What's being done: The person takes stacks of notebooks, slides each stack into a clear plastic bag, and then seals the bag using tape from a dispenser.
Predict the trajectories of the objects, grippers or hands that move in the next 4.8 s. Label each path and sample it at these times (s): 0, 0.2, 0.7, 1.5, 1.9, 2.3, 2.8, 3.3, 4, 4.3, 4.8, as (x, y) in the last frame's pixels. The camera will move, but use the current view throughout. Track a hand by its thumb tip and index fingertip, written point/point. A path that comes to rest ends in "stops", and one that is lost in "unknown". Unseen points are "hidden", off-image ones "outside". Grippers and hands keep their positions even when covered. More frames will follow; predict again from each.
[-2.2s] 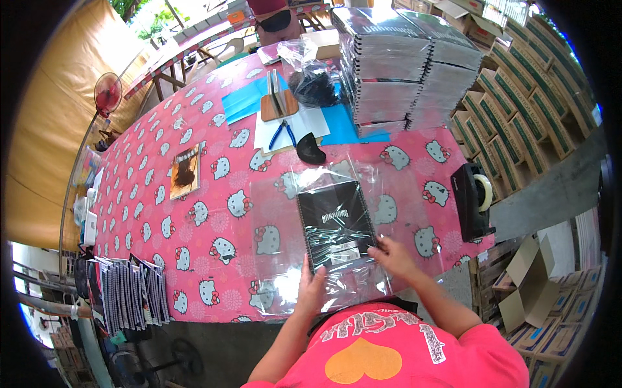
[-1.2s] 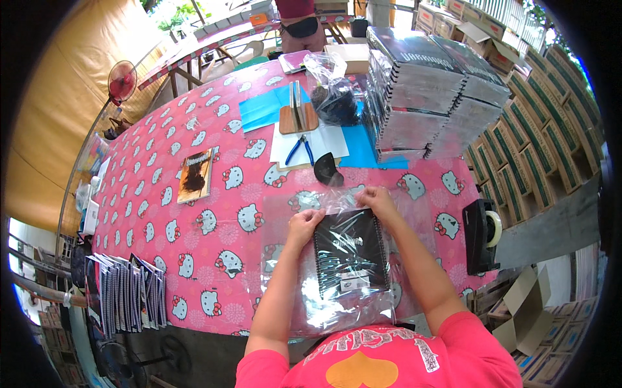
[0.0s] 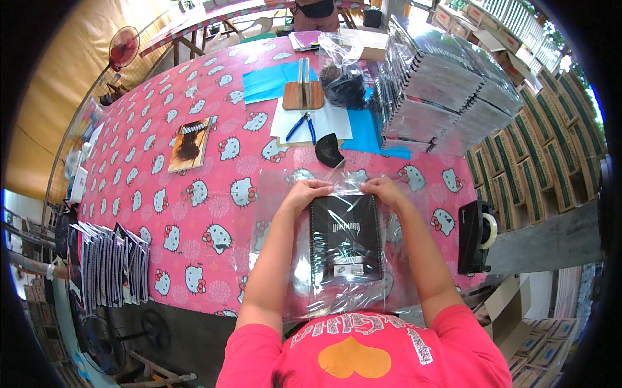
stack of black spiral notebooks: (345, 239) (345, 239) (345, 239) (345, 239) (345, 239) (345, 239) (345, 239) (345, 239) (342, 243) (351, 231) (347, 263)
clear plastic bag: (345, 230) (345, 231) (345, 234) (343, 235) (348, 238) (349, 236) (351, 236) (347, 239) (340, 250) (350, 232) (345, 263)
piece of clear tape: hidden hidden hidden hidden hidden (479, 253) (408, 261) (347, 204) hidden hidden hidden
left hand: (332, 189)/(330, 190) (332, 192)/(328, 190) (324, 190)/(321, 192) (325, 192)/(312, 192) (344, 216)/(338, 196) (338, 211)/(337, 201) (336, 209)/(337, 194) (340, 209)/(331, 185) (296, 248)/(290, 229) (341, 256)/(314, 212) (328, 285)/(295, 232)
right hand: (360, 187)/(362, 192) (360, 184)/(364, 181) (338, 191)/(349, 193) (334, 201)/(334, 196) (458, 240)/(458, 232) (483, 249)/(481, 253) (409, 255)/(408, 261) (346, 205)/(367, 199) (388, 255)/(386, 234) (370, 253)/(392, 199) (370, 277)/(392, 229)

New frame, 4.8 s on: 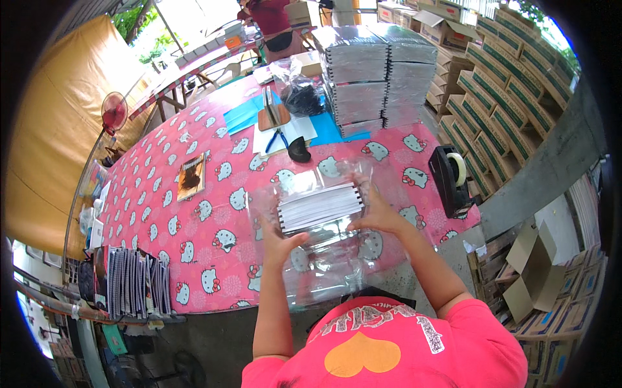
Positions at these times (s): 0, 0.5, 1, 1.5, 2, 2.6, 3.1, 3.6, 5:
stack of black spiral notebooks: (321, 210) (324, 205) (335, 200) (323, 210) (316, 212) (319, 208) (319, 212) (327, 211) (324, 211)
clear plastic bag: (321, 212) (323, 206) (338, 200) (323, 210) (316, 212) (319, 206) (319, 212) (327, 209) (326, 206)
left hand: (309, 230)/(275, 195) (305, 227)/(288, 199) (306, 222)/(301, 210) (291, 239)/(283, 217) (283, 224)/(255, 194) (225, 174)/(230, 173) (315, 268)/(314, 214) (317, 261)/(329, 208) (318, 256)/(326, 202)
right hand: (348, 223)/(354, 179) (347, 219)/(351, 184) (335, 223)/(329, 195) (347, 236)/(327, 218) (356, 236)/(331, 212) (355, 237)/(329, 212) (370, 250)/(328, 225) (382, 151)/(372, 144) (360, 195)/(375, 170)

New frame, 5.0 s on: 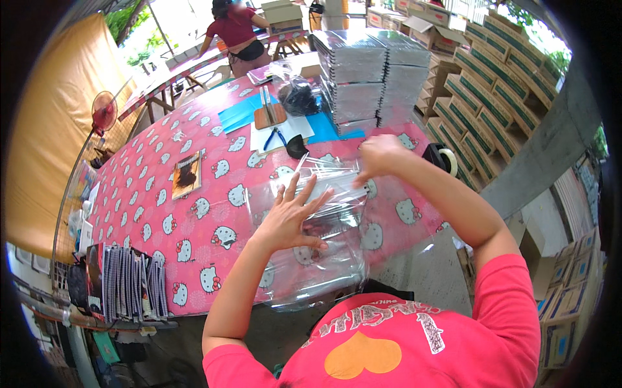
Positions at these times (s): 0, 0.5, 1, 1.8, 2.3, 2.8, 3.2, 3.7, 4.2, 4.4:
stack of black spiral notebooks: (330, 202) (334, 197) (333, 200) (321, 203) (331, 201) (330, 211) stops
clear plastic bag: (330, 198) (333, 191) (332, 194) (320, 199) (332, 201) (331, 213) stops
piece of clear tape: hidden hidden hidden hidden hidden hidden (459, 188) (439, 229) (347, 222) hidden
left hand: (325, 247)/(331, 194) (320, 207)/(287, 162) (327, 200)/(320, 187) (310, 192)/(301, 183) (332, 226)/(328, 223) (336, 247)/(301, 235) (332, 249)/(300, 238) (336, 249)/(303, 237) (338, 247)/(303, 237) (321, 226)/(309, 229)
right hand: (362, 187)/(374, 164) (349, 149)/(346, 142) (346, 202)/(334, 179) (321, 181)/(330, 170) (346, 222)/(347, 217) (354, 225)/(359, 220) (461, 188)/(460, 192) (439, 215)/(440, 219) (354, 223)/(355, 201) (356, 228)/(353, 201)

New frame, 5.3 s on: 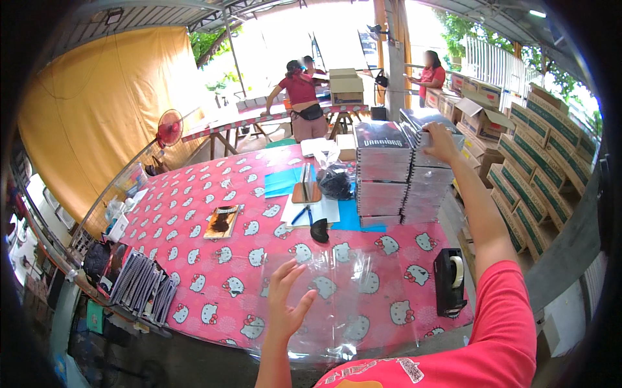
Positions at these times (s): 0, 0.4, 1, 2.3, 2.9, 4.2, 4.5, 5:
stack of Warriors spiral notebooks: hidden hidden (113, 274) (129, 268) (137, 267) (286, 277) (325, 297) (326, 298)
left hand: (314, 293)/(300, 269) (273, 306)/(260, 290) (111, 321)/(114, 317) (118, 258)/(127, 267) (125, 272)/(123, 273) (271, 301)/(263, 271) (311, 314)/(304, 288) (316, 317)/(311, 303)
right hand: (425, 144)/(427, 121) (416, 146)/(418, 124) (184, 298)/(181, 296) (134, 264)/(137, 267) (148, 270)/(145, 271) (302, 308)/(322, 268) (335, 311)/(352, 282) (337, 319)/(350, 285)

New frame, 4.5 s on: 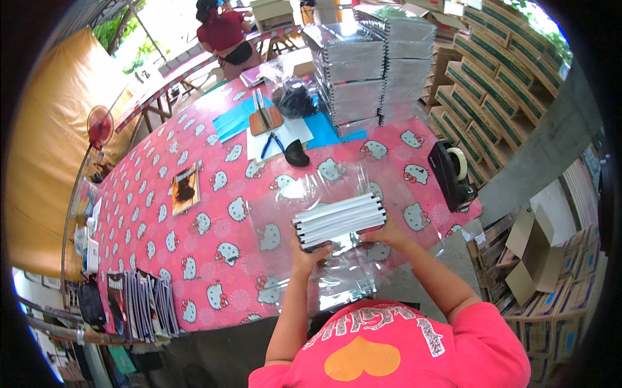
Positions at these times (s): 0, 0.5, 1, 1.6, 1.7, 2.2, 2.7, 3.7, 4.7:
stack of Warriors spiral notebooks: (339, 223) (337, 224) (328, 228) (355, 219) (375, 239) (341, 229) (349, 246) (334, 217) (339, 209)
clear plastic bag: (335, 233) (335, 233) (335, 233) (335, 233) (335, 233) (335, 233) (335, 233) (363, 218) (376, 217)
left hand: (330, 248)/(309, 221) (335, 249)/(322, 236) (332, 245)/(313, 231) (338, 243)/(319, 220) (345, 249)/(335, 224) (340, 266)/(319, 238) (348, 266)/(326, 250) (320, 210)/(318, 219) (358, 209)/(353, 211)
right hand: (358, 235)/(362, 197) (358, 243)/(355, 202) (336, 257)/(309, 193) (401, 210)/(391, 199) (396, 203)/(377, 218) (384, 245)/(373, 196) (370, 257)/(366, 219) (402, 196)/(404, 192) (398, 216)/(398, 212)

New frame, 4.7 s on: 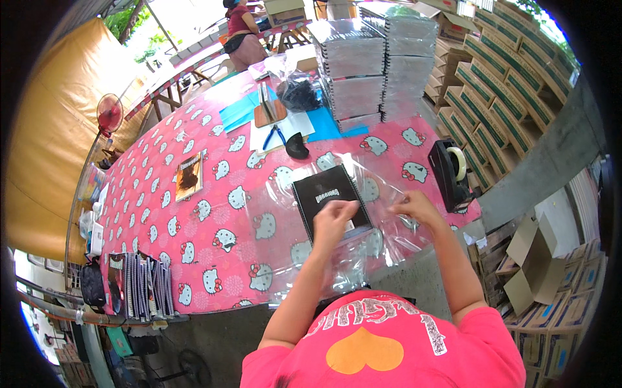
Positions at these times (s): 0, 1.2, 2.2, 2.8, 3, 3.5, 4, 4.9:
clear plastic bag: (364, 211) (336, 204) (338, 203) (336, 203) (336, 205) (328, 208) (325, 210) (321, 212)
left hand: (350, 203)/(345, 205) (296, 155)/(282, 147) (331, 216)/(296, 205) (331, 218)/(300, 203) (330, 219)/(299, 204) (309, 217)/(296, 206) (290, 202)/(290, 201) (292, 216)/(296, 216)
right hand: (391, 212)/(392, 208) (355, 245)/(351, 237) (356, 216)/(357, 213) (358, 213)/(357, 200) (382, 191)/(384, 188) (345, 204)/(354, 200) (345, 208)/(354, 203) (338, 219)/(348, 202)

